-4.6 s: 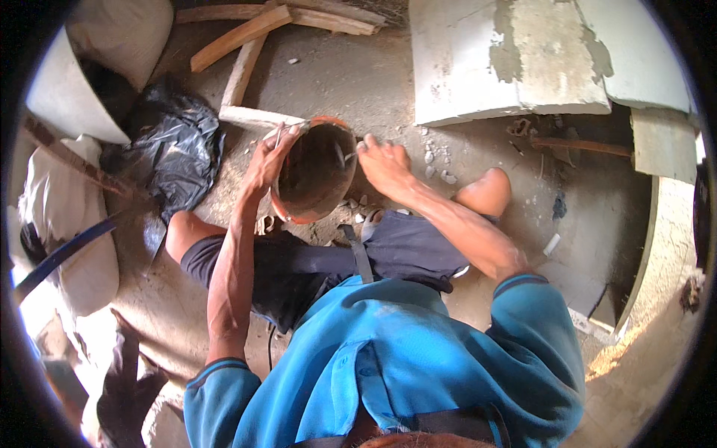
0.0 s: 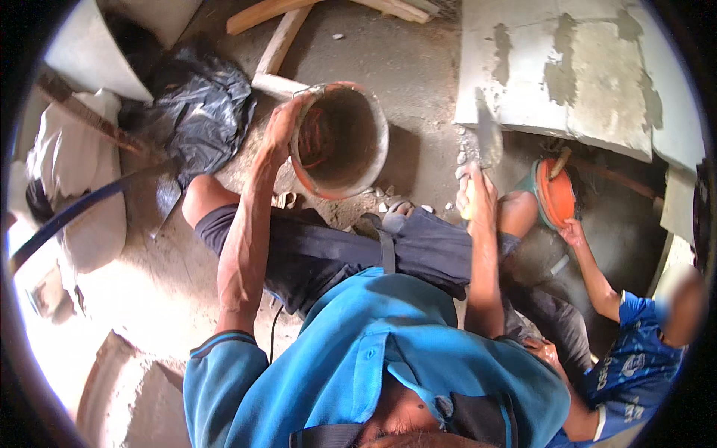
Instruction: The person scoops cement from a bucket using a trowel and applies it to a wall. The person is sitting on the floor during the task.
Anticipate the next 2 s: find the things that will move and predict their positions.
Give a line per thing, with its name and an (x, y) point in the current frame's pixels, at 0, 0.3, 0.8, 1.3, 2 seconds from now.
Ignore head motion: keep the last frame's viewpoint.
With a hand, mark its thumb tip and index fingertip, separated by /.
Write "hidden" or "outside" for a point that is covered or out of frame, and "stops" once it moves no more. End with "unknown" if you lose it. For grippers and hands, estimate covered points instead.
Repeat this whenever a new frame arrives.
orange cement bucket: (338, 140) (316, 137) (314, 145) stops
metal trowel: (484, 146) (356, 124) (339, 163) (350, 135) (323, 131)
left hand: (299, 99)/(312, 103) (280, 103)/(291, 99) (282, 104)/(292, 102) stops
right hand: (471, 165)/(461, 170) (370, 161)/(375, 143) (341, 183)/(354, 188) (344, 157)/(355, 155) (330, 167)/(341, 161)

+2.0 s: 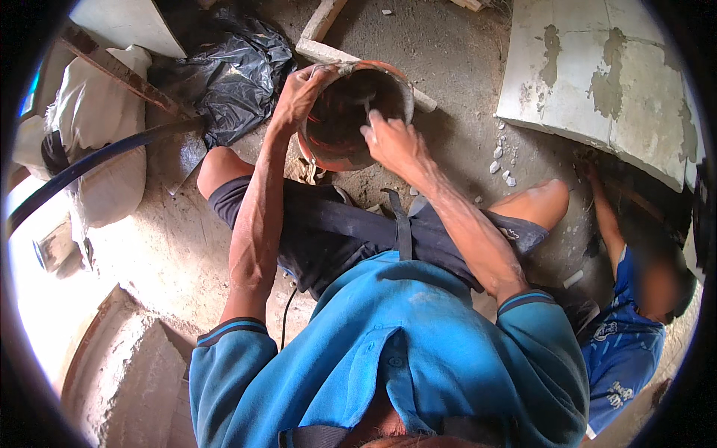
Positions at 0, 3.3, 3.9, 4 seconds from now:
orange cement bucket: (354, 115) (358, 89) (375, 103) (374, 108)
metal trowel: (365, 103) (602, 21) (383, 96) (364, 99)
left hand: (327, 68)/(337, 74) (302, 52)/(314, 54) (347, 57)/(354, 62) (347, 59)/(353, 66)
right hand: (368, 140)/(379, 136) (594, 12)/(588, 15) (381, 116)/(386, 121) (361, 132)/(367, 132)

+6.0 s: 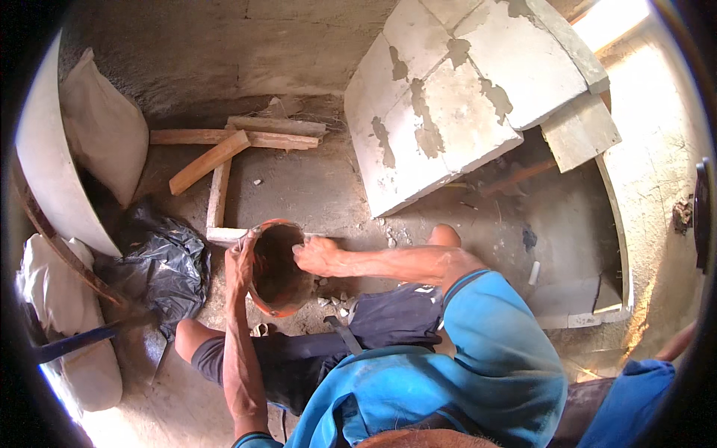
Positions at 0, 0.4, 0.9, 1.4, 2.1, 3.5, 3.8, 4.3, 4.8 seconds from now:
orange cement bucket: (280, 268) (278, 266) (263, 272) (282, 282) (609, 287) (622, 352) (622, 358) (615, 372) (559, 365)
metal trowel: (291, 249) (293, 276) (294, 271) (320, 285) (631, 308) (617, 371) (629, 372) (591, 392) (559, 374)
left hand: (252, 234)/(259, 241) (250, 233)/(256, 246) (235, 249)/(236, 248) (262, 338)/(257, 309) (620, 299)/(601, 267) (627, 339)/(622, 331) (627, 347)/(624, 340) (618, 369)/(620, 360) (569, 361)/(564, 356)
right hand: (309, 254)/(309, 250) (312, 286)/(307, 279) (315, 289)/(322, 281) (354, 306)/(353, 302) (636, 369)/(618, 363) (620, 375)/(613, 381) (629, 379)/(626, 384) (591, 401)/(589, 401) (557, 392)/(552, 390)

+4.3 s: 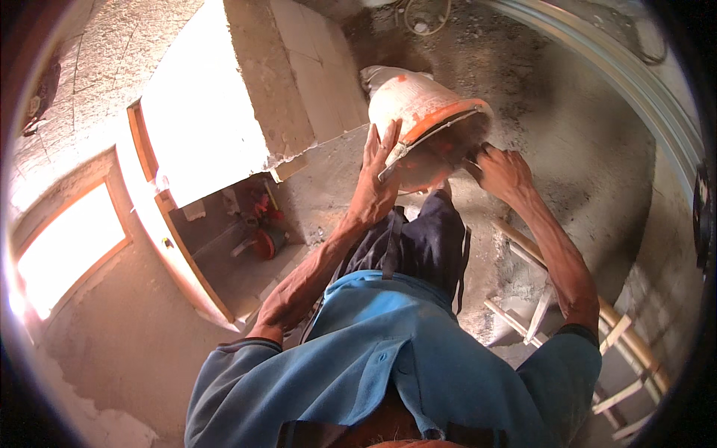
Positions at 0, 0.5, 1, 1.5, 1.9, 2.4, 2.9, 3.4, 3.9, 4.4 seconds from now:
orange cement bucket: (431, 131) (412, 130) (385, 161) (375, 166) (385, 172) (395, 139) (411, 130) (404, 120) (400, 115) (406, 106)
metal trowel: (462, 158) (417, 152) (348, 82) (312, 70) (303, 82) (407, 147) (409, 120) (411, 112) (423, 135) (430, 119)
left hand: (403, 170)/(395, 125) (391, 160)/(388, 150) (368, 180)/(370, 179) (357, 188)/(360, 185) (358, 193)/(362, 190) (375, 165)/(371, 157) (385, 155)/(379, 141) (379, 147)/(372, 135) (379, 145)/(370, 132) (382, 138)/(372, 109)
right hand: (480, 171)/(483, 165) (445, 165)/(441, 161) (370, 98)/(370, 98) (328, 85)/(335, 85) (323, 100)/(329, 95) (427, 156)/(433, 152) (426, 152)/(422, 138) (432, 148)/(427, 133) (433, 154)/(437, 147) (440, 125)/(446, 120)

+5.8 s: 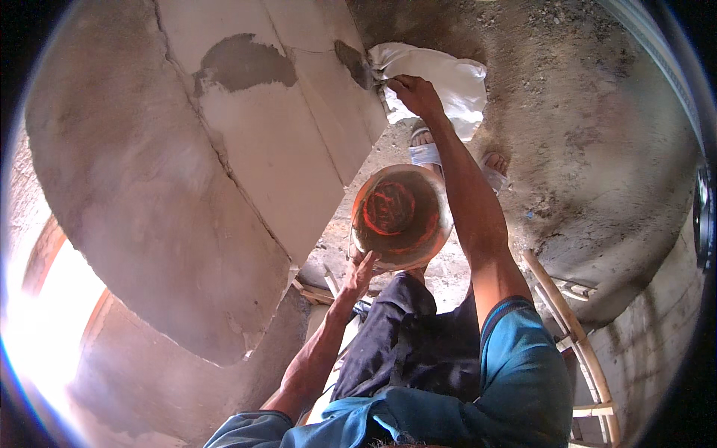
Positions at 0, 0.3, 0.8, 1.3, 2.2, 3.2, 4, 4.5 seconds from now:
orange cement bucket: (401, 216) (396, 214) (409, 225) (411, 206) (456, 267) (442, 321) (424, 380) (403, 248)
metal trowel: (358, 69) (336, 79) (300, 95) (408, 237) (479, 293) (506, 318) (445, 336) (406, 301)
left hand: (374, 252)/(367, 237) (374, 250)/(370, 237) (379, 254)/(382, 241) (389, 253)/(385, 231) (395, 321)/(379, 282) (378, 364)/(354, 317) (359, 408)/(309, 357) (362, 309)/(371, 299)
right hand: (390, 81)/(393, 84) (364, 96)/(374, 96) (332, 128)/(346, 124) (447, 276)/(449, 266) (477, 339)/(498, 316) (493, 360)/(505, 344) (500, 353)/(519, 328) (465, 336)/(469, 313)

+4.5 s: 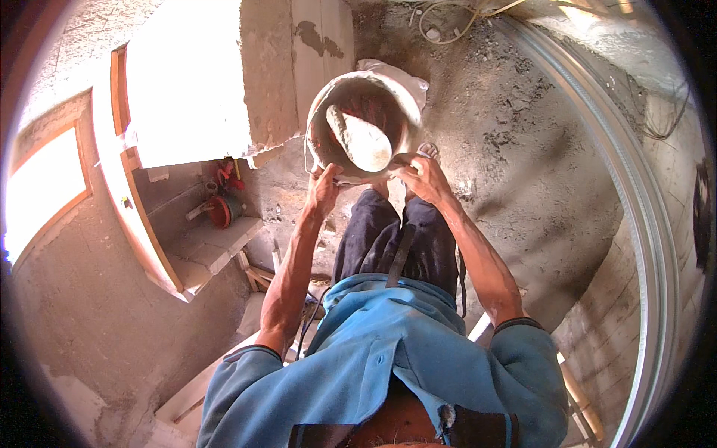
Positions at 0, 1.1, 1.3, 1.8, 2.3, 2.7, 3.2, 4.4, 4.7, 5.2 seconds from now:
orange cement bucket: (364, 127) (313, 209) (310, 206) (307, 208) (308, 207) (308, 206) (311, 203) (361, 189) (360, 190) (343, 187)
metal trowel: (364, 143) (339, 130) (330, 110) (323, 100) (330, 93) (323, 92) (315, 93) (373, 169) (381, 203) (361, 190)
left hand: (334, 165)/(339, 164) (293, 232)/(297, 232) (289, 230)/(294, 228) (289, 232)/(294, 230) (290, 230)/(295, 230) (291, 231)/(297, 232) (296, 226)/(303, 223) (344, 217)/(332, 197) (343, 220)/(333, 203) (325, 224)/(319, 201)
right hand: (397, 171)/(399, 164) (354, 146)/(358, 147) (346, 127)/(350, 130) (336, 121)/(342, 119) (349, 108)/(351, 110) (340, 109)/(346, 109) (329, 105)/(334, 105) (391, 186)/(398, 177) (390, 213)/(403, 223) (377, 207)/(390, 200)

